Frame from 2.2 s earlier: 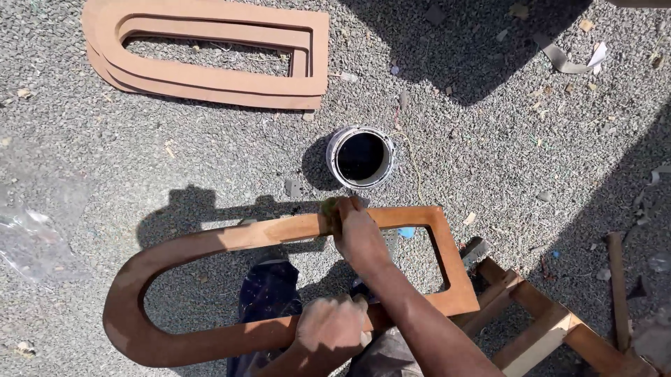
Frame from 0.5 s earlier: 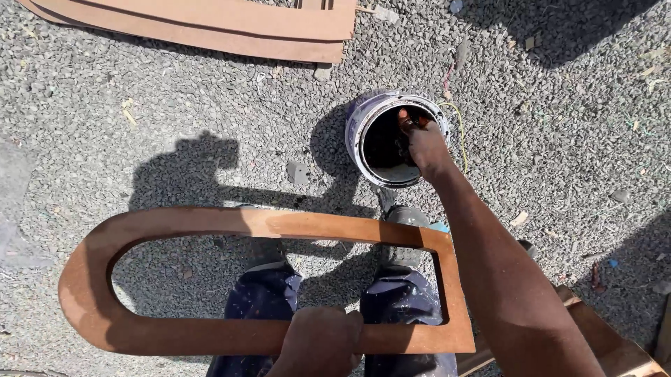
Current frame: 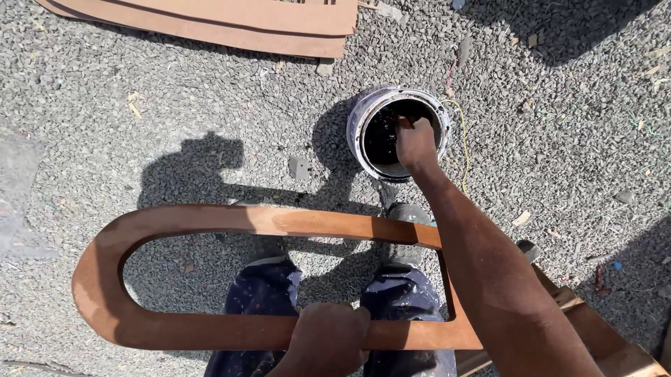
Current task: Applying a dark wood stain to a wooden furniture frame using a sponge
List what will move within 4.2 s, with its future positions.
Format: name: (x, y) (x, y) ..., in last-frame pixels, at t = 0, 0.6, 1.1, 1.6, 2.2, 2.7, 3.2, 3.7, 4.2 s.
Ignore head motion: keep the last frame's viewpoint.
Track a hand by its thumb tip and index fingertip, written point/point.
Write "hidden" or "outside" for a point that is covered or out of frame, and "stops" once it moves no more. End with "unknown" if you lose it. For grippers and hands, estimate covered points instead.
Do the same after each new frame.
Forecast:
stained arched wooden frame: (273, 332) (286, 307) (315, 268) (310, 272) (300, 259) (254, 269) (335, 199) outside outside
yellow-green sponge: hidden (406, 141) (389, 191) (410, 204) (335, 95) outside outside outside outside
left hand: (362, 350)/(355, 331) (374, 341)/(373, 334) (386, 314)/(385, 312) (372, 323)/(369, 317) (356, 315)/(355, 312) (345, 302)/(337, 294) (318, 238)/(320, 175) outside/(311, 10) outside
right hand: (401, 121)/(402, 133) (404, 159)/(408, 132) (394, 202)/(395, 188) (427, 240)/(415, 204) (409, 227)/(382, 208) (389, 148)/(375, 130) (523, 19)/(507, 10) outside outside

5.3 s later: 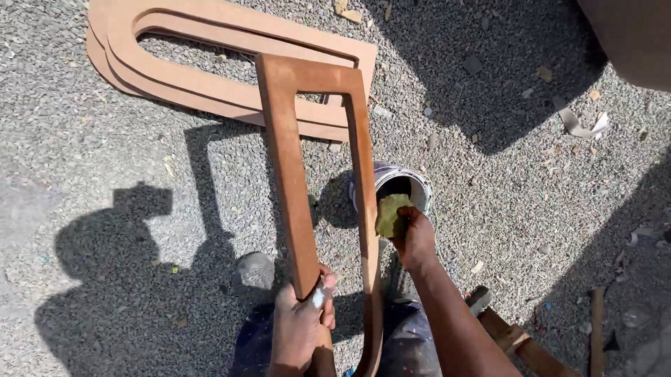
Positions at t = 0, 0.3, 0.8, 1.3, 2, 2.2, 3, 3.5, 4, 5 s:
stained arched wooden frame: (302, 257) (302, 258) (306, 277) (321, 275) (326, 266) (323, 264) (321, 271) (327, 262) (328, 258) (327, 256)
yellow-green sponge: (392, 215) (392, 192) hidden hidden (394, 193) (374, 210) (372, 276) (388, 257) (379, 243) (372, 221)
left hand: (333, 277)/(332, 279) (331, 273)/(331, 272) (339, 289)/(334, 284) (351, 290)/(346, 285) (328, 283)/(352, 286) (330, 280)/(351, 289) (333, 283)/(348, 299) (338, 277)/(354, 293) (343, 275)/(353, 293) (342, 271)/(351, 288)
right hand: (408, 217)/(399, 207) (390, 200)/(389, 197) (382, 220)/(386, 210) (387, 201)/(380, 199) (396, 201)/(401, 189) (376, 224)/(381, 213) (375, 285)/(376, 276) (392, 266)/(395, 259) (383, 247)/(386, 248) (384, 236)/(384, 227)

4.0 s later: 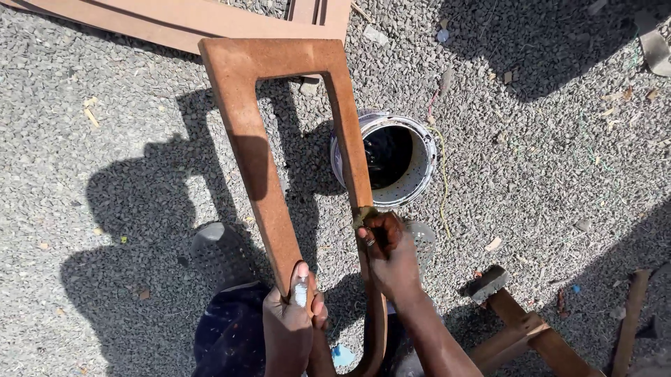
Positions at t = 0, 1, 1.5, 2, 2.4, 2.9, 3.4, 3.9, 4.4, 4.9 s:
stained arched wooden frame: (281, 241) (278, 240) (293, 246) (301, 233) (298, 230) (281, 223) (275, 225) (284, 225) (440, 287) (478, 307)
yellow-green sponge: (364, 218) (359, 189) (367, 288) (361, 282) (340, 128) (382, 285) (309, 101) (363, 201) (393, 166) (353, 269)
left hand: (300, 265)/(314, 289) (297, 261)/(310, 284) (317, 263)/(330, 285) (325, 261)/(331, 274) (324, 263)/(333, 261) (290, 274)/(315, 276) (292, 246)/(319, 276) (300, 249)/(322, 276) (420, 333)/(410, 280) (441, 358)/(443, 300)
right hand: (362, 228)/(367, 228) (365, 212)/(367, 199) (367, 301)/(362, 286) (365, 291)/(366, 291) (354, 135)/(352, 133) (392, 295)/(387, 281) (327, 115)/(320, 104) (373, 219)/(360, 199) (410, 176)/(396, 165) (358, 236)/(370, 237)

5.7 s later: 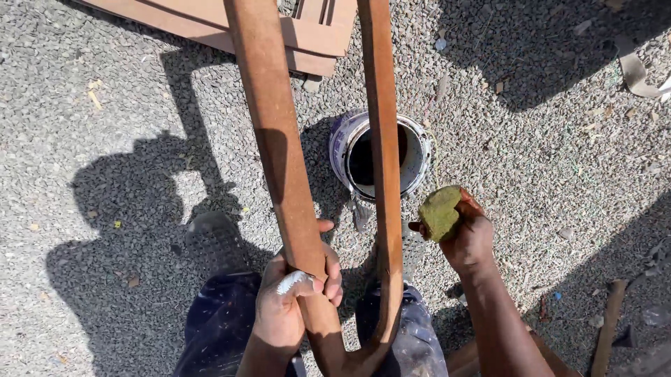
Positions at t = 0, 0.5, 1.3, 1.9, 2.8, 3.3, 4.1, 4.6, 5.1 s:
stained arched wooden frame: (300, 230) (269, 233) (222, 224) (309, 271) (233, 221) (237, 219) (236, 219) (231, 228) (235, 226)
yellow-green sponge: (440, 213) (417, 187) (355, 303) (394, 316) hidden hidden hidden (411, 186) (308, 194)
left hand: (324, 284)/(332, 227) (302, 282)/(313, 230) (172, 262)/(211, 207) (243, 256)/(253, 236) (171, 281)/(166, 216) (183, 267)/(173, 214) (166, 273)/(160, 219) (163, 282)/(154, 234) (170, 277)/(159, 245)
right hand: (462, 206)/(451, 188) (398, 203)/(400, 183) (351, 313)/(345, 279) (405, 340)/(385, 302) (366, 177)/(369, 164) (369, 171)/(370, 166) (384, 168)/(382, 169) (417, 175)/(413, 179) (333, 233)/(309, 200)

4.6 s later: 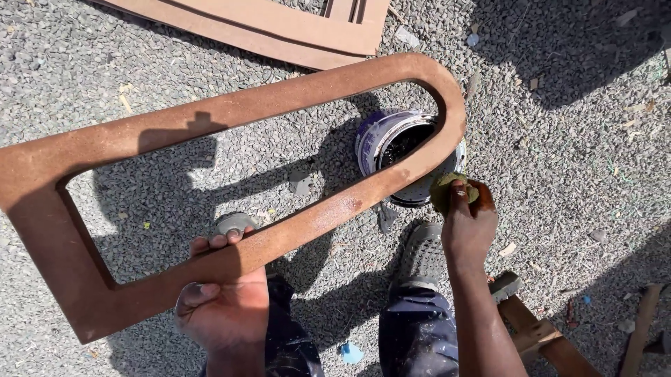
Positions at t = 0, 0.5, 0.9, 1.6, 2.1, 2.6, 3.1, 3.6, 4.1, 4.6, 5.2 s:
stained arched wooden frame: (275, 241) (279, 238) (276, 238) (282, 232) (299, 229) (300, 237) (305, 237) (275, 233) (296, 226) (253, 225) (278, 221)
yellow-green sponge: (451, 193) (345, 202) (400, 177) (332, 219) (438, 146) (442, 160) (434, 194) (448, 185) (468, 172) hidden hidden
left hand: (212, 297)/(201, 247) (219, 292)/(206, 259) (216, 295)/(208, 260) (214, 293)/(209, 267) (212, 292)/(206, 260) (212, 289)/(204, 259) (215, 287)/(210, 252) (130, 281)/(156, 237) (276, 232)/(265, 236) (295, 235)/(270, 243) (318, 237)/(298, 241)
right hand: (459, 182)/(452, 185) (370, 241)/(348, 209) (410, 224)/(400, 187) (355, 257)/(336, 224) (446, 167)/(434, 140) (457, 191)/(440, 157) (441, 223)/(437, 192) (484, 175)/(475, 153) (463, 177)/(440, 167) (397, 166)/(396, 169) (405, 141)/(407, 141)

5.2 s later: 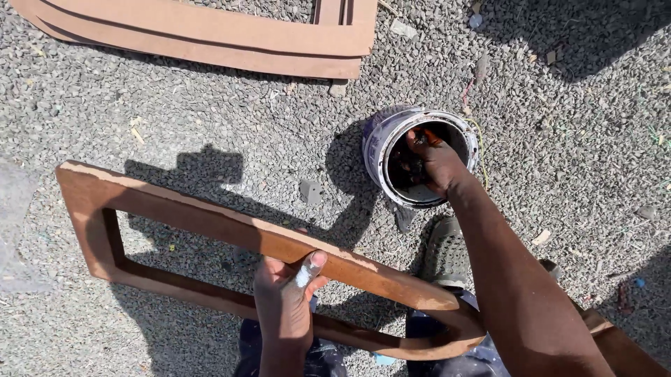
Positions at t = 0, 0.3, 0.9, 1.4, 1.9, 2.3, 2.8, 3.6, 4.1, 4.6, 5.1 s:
stained arched wooden frame: (278, 241) (293, 240) (342, 248) (373, 235) (385, 232) (410, 244) (427, 254) (441, 264) (453, 274) (444, 265) (440, 269)
yellow-green sponge: hidden hidden (415, 164) (441, 181) (411, 306) (426, 164) (446, 209) (470, 123) (441, 271) (466, 101) (471, 122)
left hand: (319, 254)/(300, 259) (336, 263)/(312, 263) (358, 290)/(369, 264) (373, 259)/(385, 251) (385, 251)/(393, 251) (411, 261)/(403, 286) (427, 278)/(434, 275) (443, 291)/(446, 304) (459, 300)/(460, 308) (449, 295)/(453, 307) (445, 300)/(448, 310)
right hand: (406, 140)/(409, 140) (419, 153)/(418, 146) (410, 176)/(407, 161) (443, 193)/(446, 170) (411, 326)/(418, 319) (417, 181)/(428, 181) (444, 224)/(451, 225) (471, 120)/(478, 122) (481, 292)/(454, 272) (469, 99)/(471, 101) (466, 131)/(476, 133)

